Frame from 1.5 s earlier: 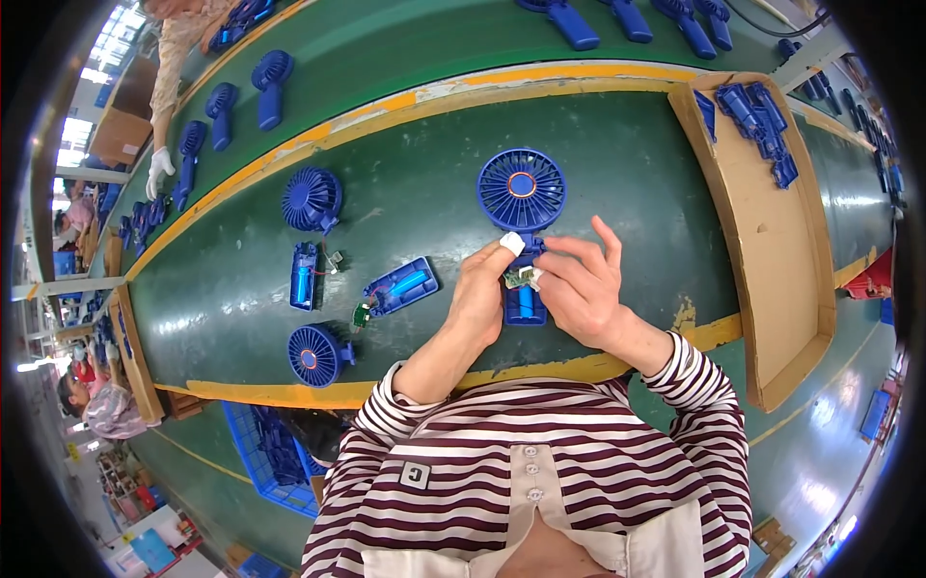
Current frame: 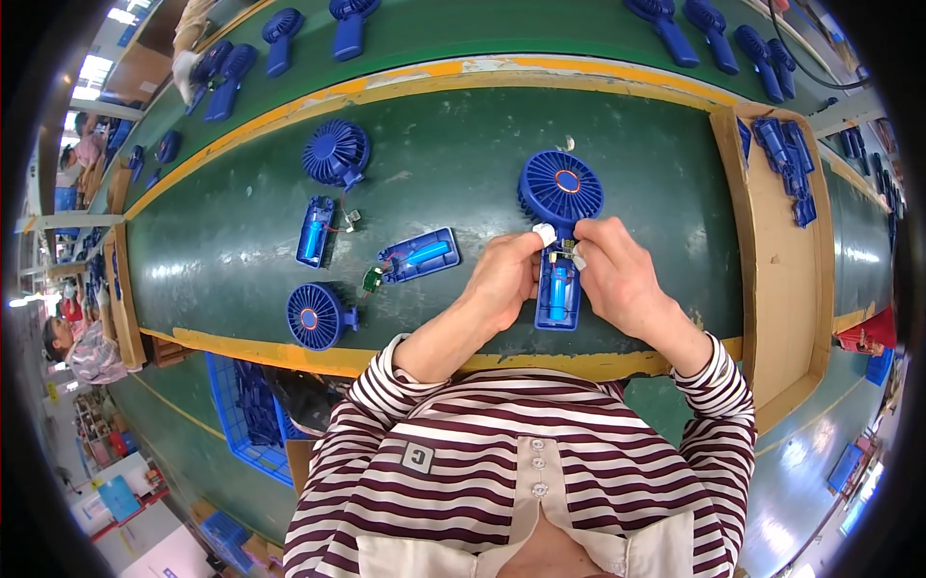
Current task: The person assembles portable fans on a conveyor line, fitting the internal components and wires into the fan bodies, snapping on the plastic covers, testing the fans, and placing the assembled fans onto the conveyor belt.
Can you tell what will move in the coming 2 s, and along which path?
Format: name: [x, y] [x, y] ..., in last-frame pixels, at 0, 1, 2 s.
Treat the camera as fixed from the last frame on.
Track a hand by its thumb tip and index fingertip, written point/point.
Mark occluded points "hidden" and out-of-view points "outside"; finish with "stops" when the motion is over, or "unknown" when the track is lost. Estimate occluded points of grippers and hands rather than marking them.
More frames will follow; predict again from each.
blue portable fan with open handle: [560, 231] [559, 235] [542, 223]
left hand: [543, 230]/[558, 238] [558, 256]/[565, 258] [548, 246]/[552, 235]

